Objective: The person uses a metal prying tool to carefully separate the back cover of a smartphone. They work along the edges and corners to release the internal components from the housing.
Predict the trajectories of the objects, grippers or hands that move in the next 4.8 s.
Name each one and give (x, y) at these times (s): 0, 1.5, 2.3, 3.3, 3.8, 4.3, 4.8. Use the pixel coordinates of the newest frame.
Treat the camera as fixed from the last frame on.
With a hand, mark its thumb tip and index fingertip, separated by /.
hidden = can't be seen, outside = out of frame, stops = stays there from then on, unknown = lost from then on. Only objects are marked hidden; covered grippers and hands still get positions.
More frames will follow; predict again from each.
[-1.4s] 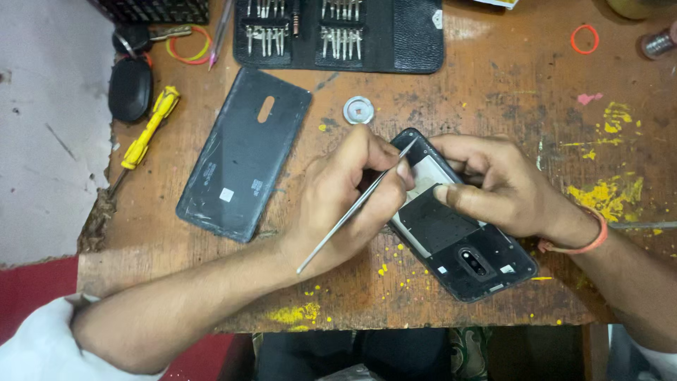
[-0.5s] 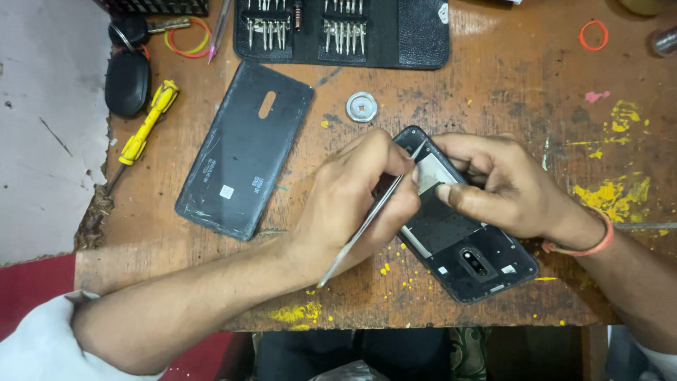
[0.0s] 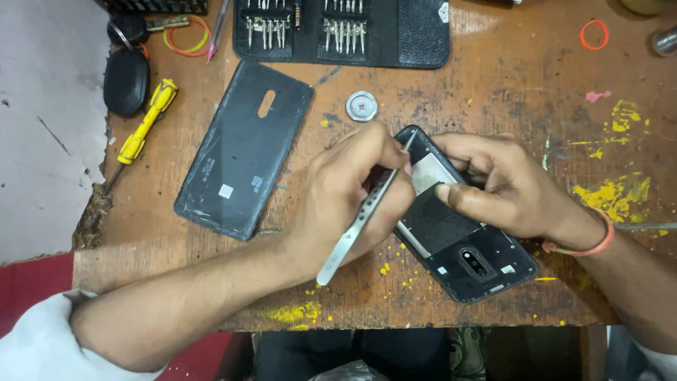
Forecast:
perforated metal tweezers: (367, 210) (367, 232) (363, 215) (362, 210) (365, 226) (370, 227) (368, 218)
left hand: (402, 178)/(391, 169) (404, 204)/(401, 201) (401, 186)/(400, 181) (404, 189)/(400, 184) (404, 191)/(404, 190) (406, 209)/(407, 199) (400, 194)/(399, 185)

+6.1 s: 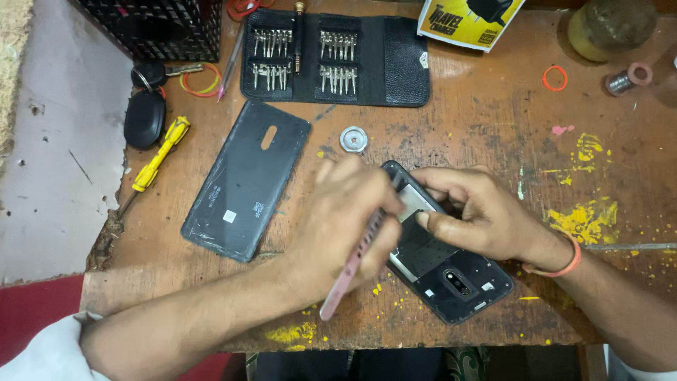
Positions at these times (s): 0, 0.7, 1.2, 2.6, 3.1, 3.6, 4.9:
black smartphone with open back: (429, 243) (430, 233) (436, 223) (443, 233) (457, 244) (421, 235) (421, 214)
perforated metal tweezers: (363, 246) (346, 230) (329, 222) (357, 245) (392, 282) (376, 256) (339, 233)
left hand: (386, 221)/(387, 215) (385, 194)/(381, 186) (407, 202)/(402, 164) (417, 222)/(407, 180) (435, 249)/(418, 197) (405, 201)/(390, 173) (375, 197)/(371, 187)
right hand: (426, 221)/(403, 185) (429, 207)/(411, 177) (445, 173)/(436, 159) (463, 192)/(456, 179) (457, 193)/(463, 184) (448, 189)/(450, 185) (436, 233)/(423, 217)

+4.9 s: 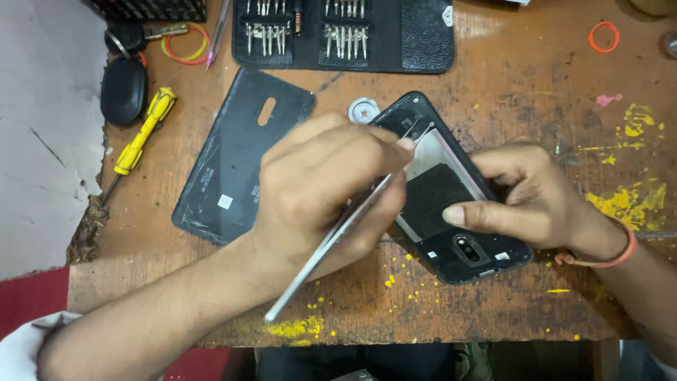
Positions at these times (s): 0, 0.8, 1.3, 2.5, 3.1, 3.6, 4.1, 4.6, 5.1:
black smartphone with open back: (441, 196) (438, 198) (437, 197) (436, 197) (436, 199) (434, 198) (433, 201) (433, 205) (431, 207)
perforated metal tweezers: (351, 219) (384, 232) (373, 233) (363, 216) (381, 236) (357, 207) (339, 206) (335, 200) (331, 202)
left hand: (395, 176)/(391, 165) (417, 203)/(435, 172) (407, 192)/(428, 170) (408, 177)/(399, 165) (419, 204)/(417, 175) (408, 175)/(404, 166) (406, 168)/(391, 160) (390, 159)/(376, 152) (381, 155)/(364, 151)
right hand: (458, 217)/(443, 199) (456, 219)/(441, 201) (455, 218)/(438, 195) (449, 216)/(440, 205) (450, 218)/(442, 210) (456, 218)/(441, 203) (448, 222)/(438, 210) (445, 223)/(440, 216) (447, 225)/(446, 222)

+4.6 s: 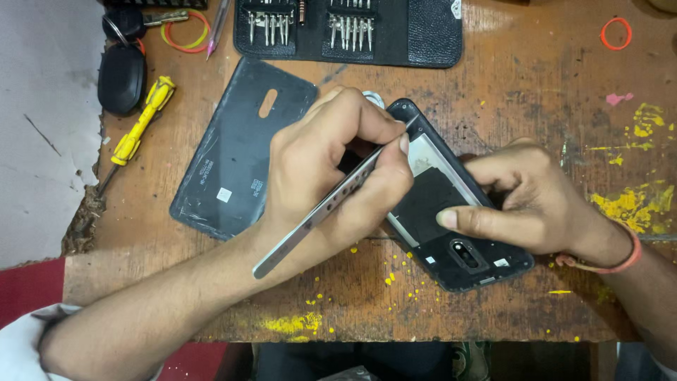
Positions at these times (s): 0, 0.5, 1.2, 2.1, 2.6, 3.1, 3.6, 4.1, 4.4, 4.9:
perforated metal tweezers: (336, 198) (332, 200) (345, 214) (338, 205) (341, 206) (343, 219) (355, 228) (359, 228) (362, 229) (348, 217)
left hand: (397, 155)/(381, 148) (387, 151)/(368, 146) (410, 179)/(392, 171) (400, 158)/(379, 156) (390, 162)/(375, 164) (396, 179)/(386, 175) (407, 184)/(396, 179) (417, 181)/(403, 178) (410, 189)/(398, 184) (410, 185)/(396, 178)

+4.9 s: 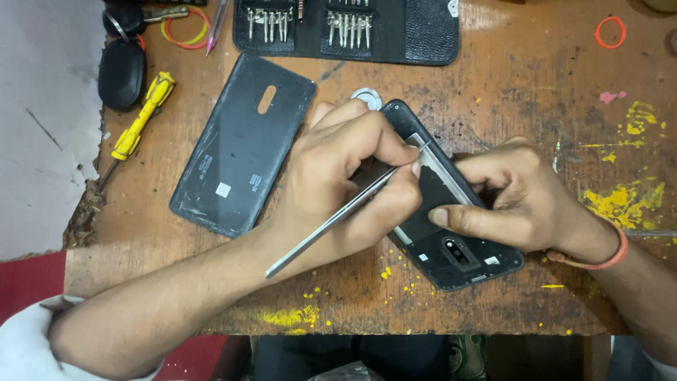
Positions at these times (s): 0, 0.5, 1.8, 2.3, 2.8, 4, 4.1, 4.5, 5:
perforated metal tweezers: (347, 211) (339, 198) (359, 227) (361, 224) (362, 222) (349, 217) (372, 248) (360, 226) (382, 247)
left hand: (410, 179)/(395, 172) (400, 160)/(382, 155) (403, 189)/(407, 176) (415, 183)/(406, 172) (410, 181)/(404, 169) (402, 171)/(399, 161) (423, 204)/(419, 190) (413, 183)/(411, 168) (426, 216)/(417, 201)

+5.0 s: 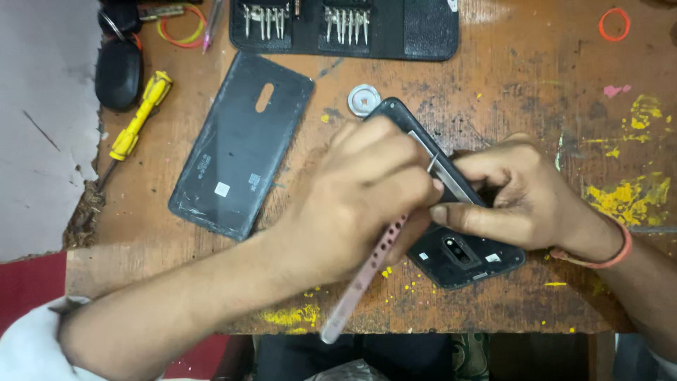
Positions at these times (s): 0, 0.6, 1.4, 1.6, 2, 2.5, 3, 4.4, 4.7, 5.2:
black smartphone with open back: (429, 199) (429, 198) (424, 196) (427, 205) (419, 218) (415, 241) (406, 248) (413, 232) (440, 226) (430, 233)
perforated metal tweezers: (382, 248) (367, 224) (347, 187) (368, 181) (334, 190) (346, 192) (352, 187) (336, 210) (333, 209) (337, 213)
left hand: (426, 216)/(417, 201) (396, 182)/(398, 167) (395, 131)/(395, 117) (433, 165)/(411, 88) (404, 127)/(397, 115) (372, 129)/(365, 117) (380, 144)/(354, 142) (382, 149)/(356, 149) (383, 136)/(363, 136) (415, 185)/(365, 138)
right hand: (445, 215)/(440, 206) (442, 215)/(446, 213) (440, 216)/(439, 214) (435, 215)/(446, 209) (438, 223)/(456, 213) (552, 342)/(618, 291) outside (478, 254)/(452, 211) (463, 258)/(444, 245) (467, 256)/(454, 243)

